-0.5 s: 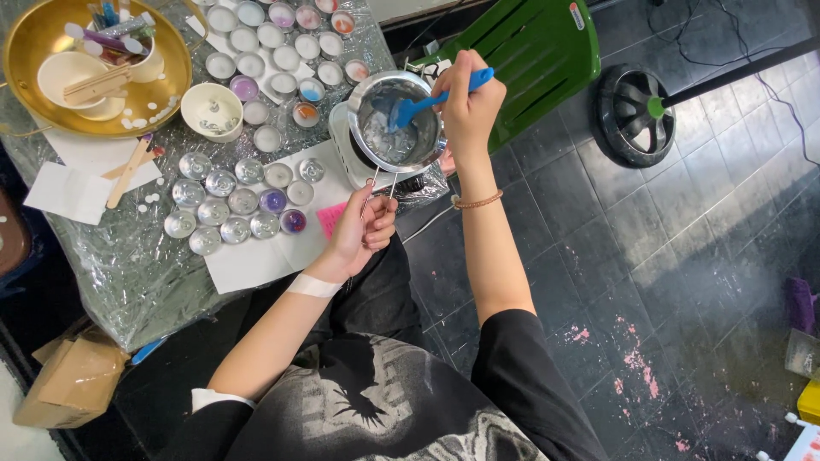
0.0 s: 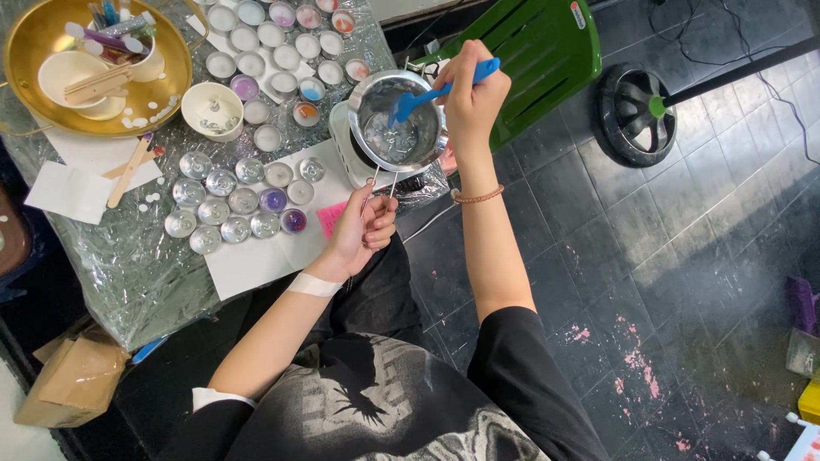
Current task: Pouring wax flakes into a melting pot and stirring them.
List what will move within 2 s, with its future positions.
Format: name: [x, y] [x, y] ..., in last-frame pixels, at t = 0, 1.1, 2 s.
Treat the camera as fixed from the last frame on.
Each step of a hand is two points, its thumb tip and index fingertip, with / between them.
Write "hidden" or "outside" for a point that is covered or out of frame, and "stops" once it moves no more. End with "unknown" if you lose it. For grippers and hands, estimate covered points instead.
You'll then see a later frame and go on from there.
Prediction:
right hand: [465, 45]/[446, 75] [450, 39]/[438, 69] [437, 40]/[442, 71]

